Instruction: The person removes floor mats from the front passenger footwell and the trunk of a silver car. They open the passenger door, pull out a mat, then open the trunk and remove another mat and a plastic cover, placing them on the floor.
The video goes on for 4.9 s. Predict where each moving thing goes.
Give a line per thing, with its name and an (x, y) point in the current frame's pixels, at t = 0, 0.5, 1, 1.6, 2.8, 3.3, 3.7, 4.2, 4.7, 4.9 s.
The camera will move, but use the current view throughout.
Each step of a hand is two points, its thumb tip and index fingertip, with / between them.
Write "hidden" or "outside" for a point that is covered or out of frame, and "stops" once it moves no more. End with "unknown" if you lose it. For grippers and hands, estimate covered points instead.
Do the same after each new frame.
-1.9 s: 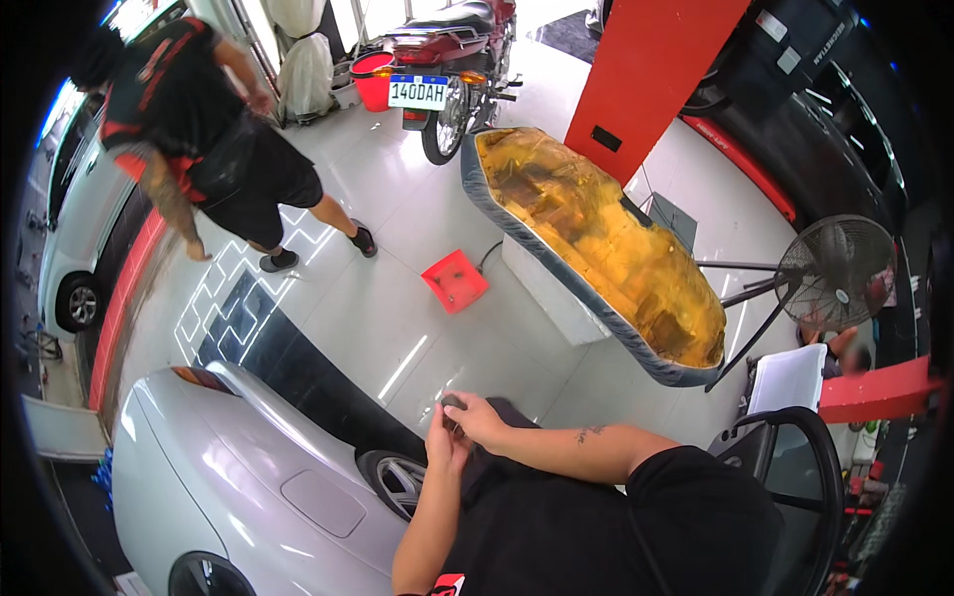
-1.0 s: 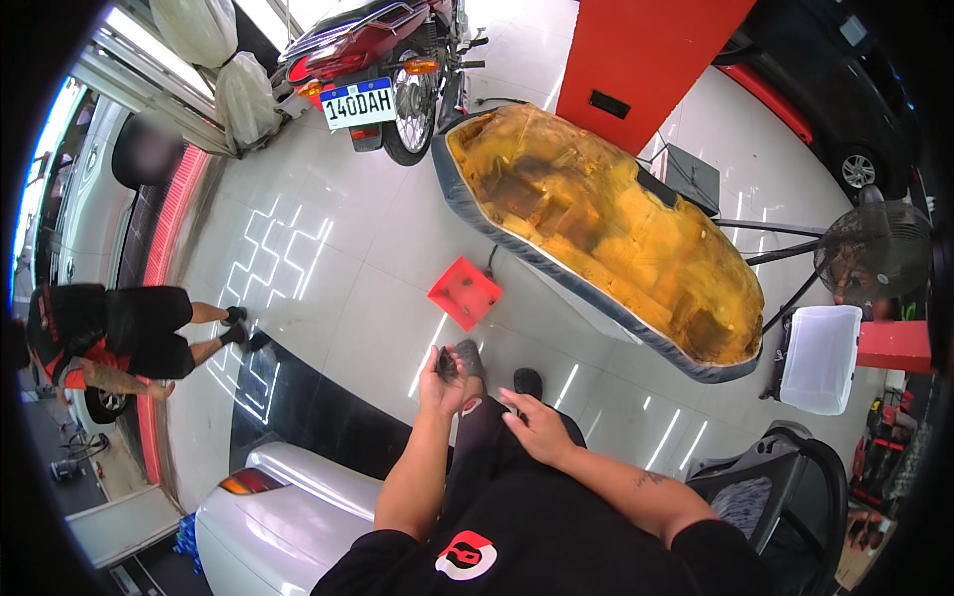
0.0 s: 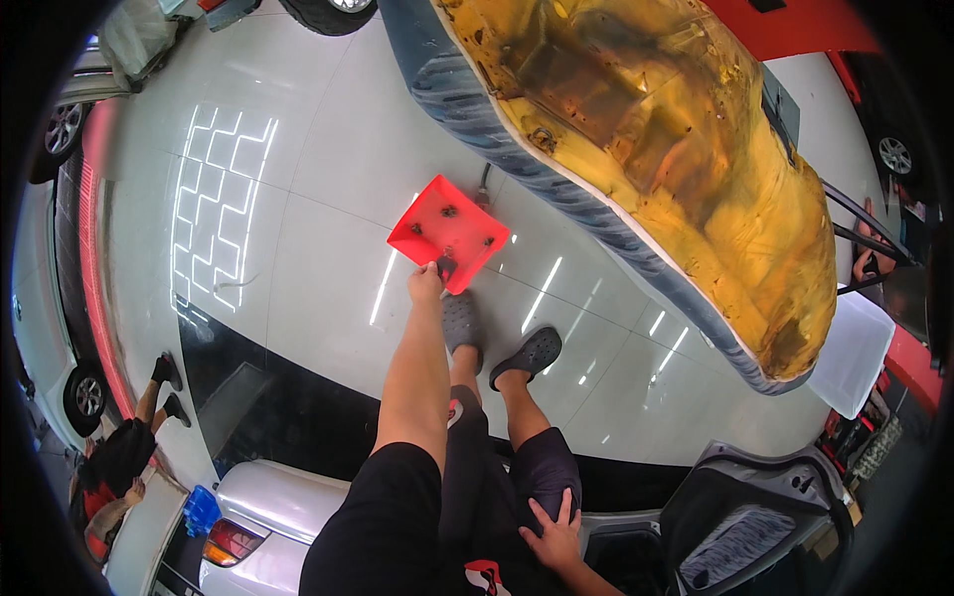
small black plastic cover: (444, 268) (452, 220) (452, 220) hidden hidden hidden hidden hidden hidden hidden
silver rear car door: (745, 529) (745, 529) (745, 529) (755, 542) (656, 574) (642, 570) (640, 561) (644, 548) (638, 533) (634, 525)
left hand: (430, 257)/(435, 262) (408, 310)/(401, 309) (403, 321)/(396, 305) (671, 330)/(668, 312) (762, 454)/(761, 446) (753, 459)/(750, 452) (759, 477)/(754, 468) (722, 552)/(718, 546) (711, 569)/(700, 554) (708, 565)/(698, 555)
right hand: (520, 532)/(531, 502) (516, 528)/(527, 497) (635, 506)/(658, 483) unknown

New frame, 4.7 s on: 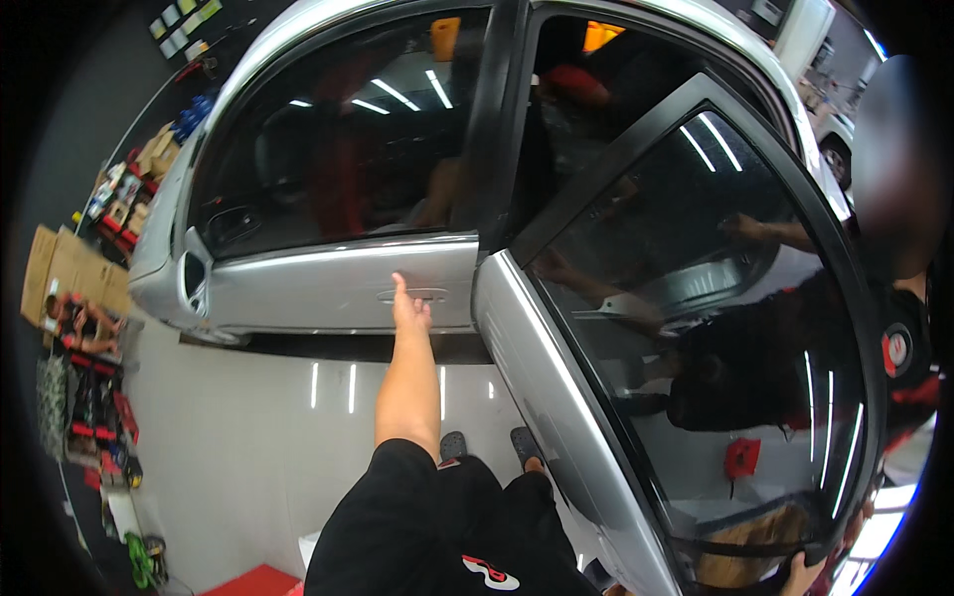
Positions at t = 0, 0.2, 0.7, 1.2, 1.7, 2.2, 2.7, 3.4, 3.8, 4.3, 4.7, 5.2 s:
silver rear car door: (656, 365) (656, 369) (671, 371) (657, 362) (636, 358) (636, 358) (636, 358) (636, 358) (636, 358) (636, 358) hidden hidden
silver front car door: (343, 238) (348, 233) (345, 232) (346, 243) (288, 373) (244, 488) (227, 471) (320, 261) stops
left hand: (392, 270)/(408, 284) (393, 272)/(412, 280) (393, 282)/(411, 289) (370, 345)/(391, 347) (307, 462)/(328, 457) (274, 586)/(284, 576) outside/(287, 592) (361, 544)/(373, 547) (331, 397)/(334, 399) (343, 294)/(343, 294) (339, 249)/(334, 242) (345, 240)/(351, 231)
right hand: (794, 554)/(812, 538) (798, 559)/(823, 550) (819, 552)/(831, 550) (816, 549)/(827, 545) outside/(584, 591) outside outside (320, 451)/(307, 431) (374, 324)/(380, 313) (397, 286)/(407, 286) (402, 290)/(410, 293) (401, 294)/(409, 298)

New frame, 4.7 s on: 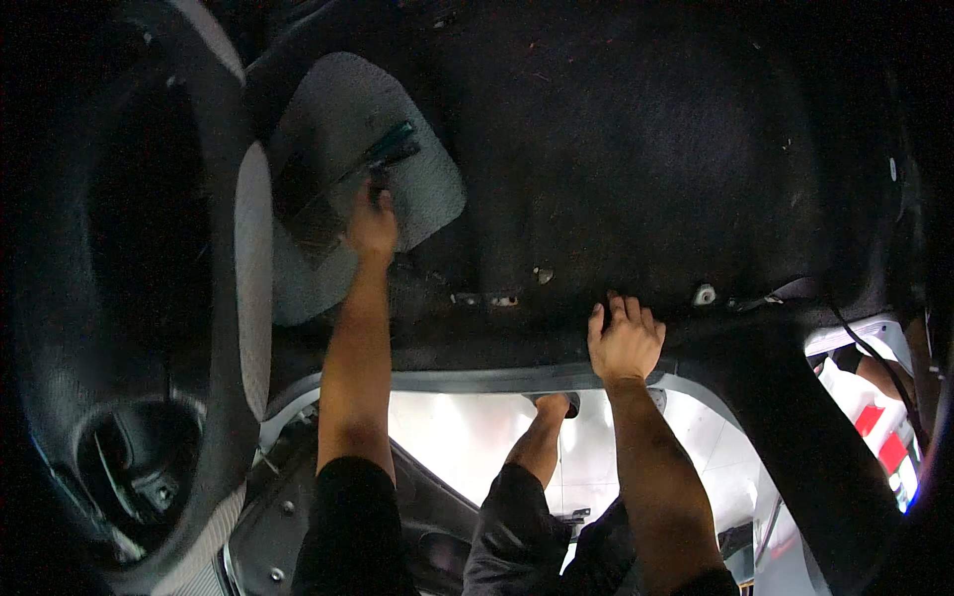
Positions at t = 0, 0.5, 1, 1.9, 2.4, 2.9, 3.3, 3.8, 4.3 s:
long blue-handled screwdriver: (370, 153) (394, 160) (638, 182) (648, 144) stops
short dark-handled screwdriver: (388, 158) (403, 171) (659, 233) (611, 213) stops
small black plastic cover: (380, 180) (380, 180) (380, 180) (375, 193) (360, 201) (319, 184) (333, 172) (361, 135) (392, 247)
left hand: (386, 196)/(367, 181) (393, 177)/(398, 150) (667, 241)/(678, 235) (392, 194)/(353, 185) (363, 202)/(363, 187) (330, 182)/(316, 172) (346, 167)/(337, 159) (369, 138)/(355, 127) (415, 237)/(412, 235)

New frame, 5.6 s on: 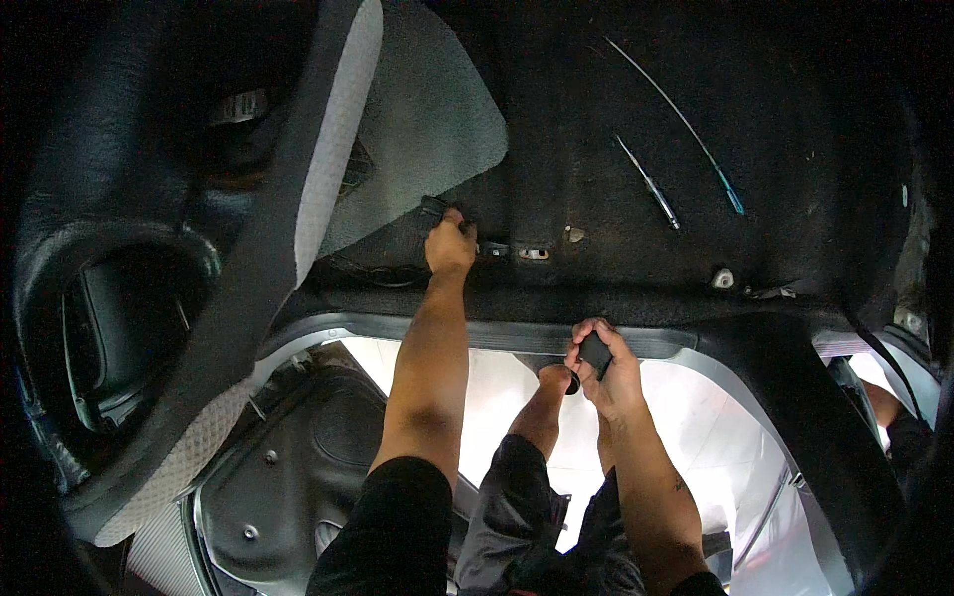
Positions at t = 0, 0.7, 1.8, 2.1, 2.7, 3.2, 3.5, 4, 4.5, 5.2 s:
small black plastic cover: (595, 353) (580, 330) (592, 325) (610, 361) (574, 437) (544, 439) (542, 426) (550, 421) (558, 433) (551, 434)
grey carpet floor mat: (402, 134) (402, 134) (402, 134) (402, 134) (370, 133) (318, 148) (511, 162) (545, 166) (579, 180) (632, 189)
left hand: (472, 226)/(458, 221) (446, 210)/(436, 208) (482, 270)/(475, 248) (441, 173)/(442, 181) (423, 163)/(396, 161) (378, 133)/(360, 136) (501, 284)/(508, 251) (625, 274)/(632, 249) (704, 310)/(717, 291) (433, 264)/(416, 251)
right hand: (603, 323)/(590, 332) (596, 300)/(569, 299) (592, 307)/(576, 286) (602, 360)/(604, 344) (556, 453)/(563, 437) (528, 458)/(528, 444) (526, 440)/(524, 429) (532, 433)/(532, 424) (537, 445)/(539, 434) (530, 445)/(533, 438)

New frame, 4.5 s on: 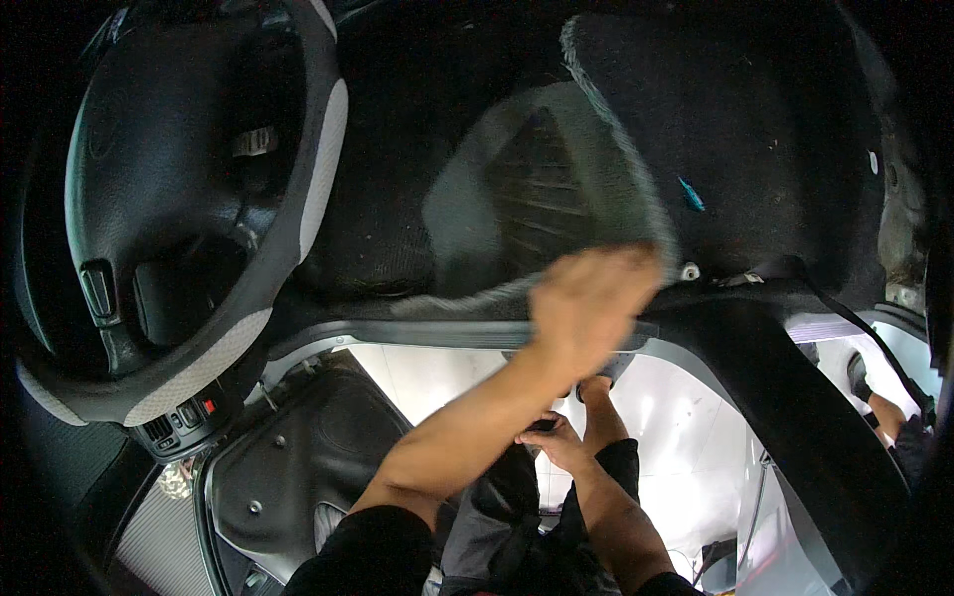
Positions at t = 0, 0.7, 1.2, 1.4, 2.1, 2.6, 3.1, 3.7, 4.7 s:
small black plastic cover: (541, 426) (534, 427) (530, 429) (526, 431) (520, 432) (531, 439) (542, 445) (582, 480) (588, 510)
grey carpet floor mat: (544, 194) (604, 199) (604, 199) (604, 199) (604, 199) (604, 199) (604, 199) (610, 291) (631, 186)
black rubber floor mat: (380, 209) (380, 209) (380, 209) (376, 201) (375, 177) (552, 176) (605, 176) (589, 183) (613, 202)
left hand: (635, 289)/(643, 269) (427, 276)/(413, 266) (450, 267)/(432, 254) (448, 264)/(431, 253) (354, 253)/(352, 256) (718, 193)/(703, 175) (599, 363)/(595, 274) (549, 304)/(552, 279) (576, 335)/(591, 301)
right hand: (521, 437)/(523, 427) (515, 437)/(518, 431) (512, 440)/(514, 434) (507, 443)/(509, 436) (503, 447)/(502, 439) (512, 452)/(513, 446) (522, 460)/(526, 451) (557, 489)/(563, 483) (579, 515)/(582, 506)

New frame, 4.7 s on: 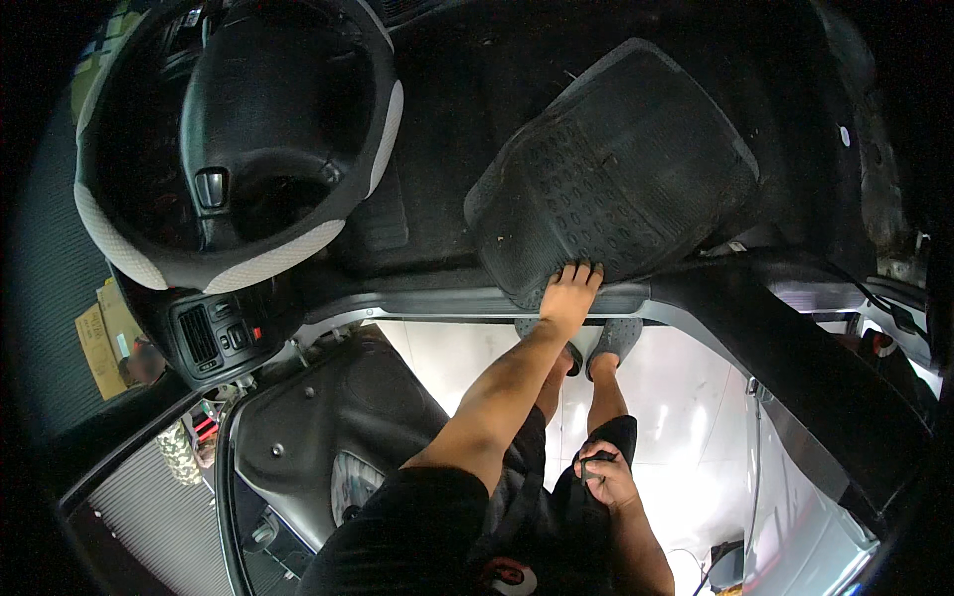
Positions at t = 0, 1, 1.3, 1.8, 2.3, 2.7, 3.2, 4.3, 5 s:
small black plastic cover: (596, 460) (604, 473) (641, 507) (668, 537) (647, 551) (615, 582) (633, 593) outside outside
grey carpet floor mat: (634, 171) (659, 219) (666, 257) (574, 397) (501, 516) (481, 547) (612, 523) (690, 561) (730, 547)
black rubber floor mat: (611, 176) (654, 255) (630, 321) outside outside outside outside outside outside
left hand: (584, 296)/(597, 265) (524, 332)/(531, 315) (550, 385)/(560, 368) (388, 567)/(402, 556) outside outside outside outside outside
right hand: (588, 466)/(591, 456) (594, 471)/(600, 463) (633, 503)/(642, 494) (664, 533)/(673, 525) (644, 547)/(652, 541) (616, 575)/(626, 570) (639, 591)/(645, 586) outside outside

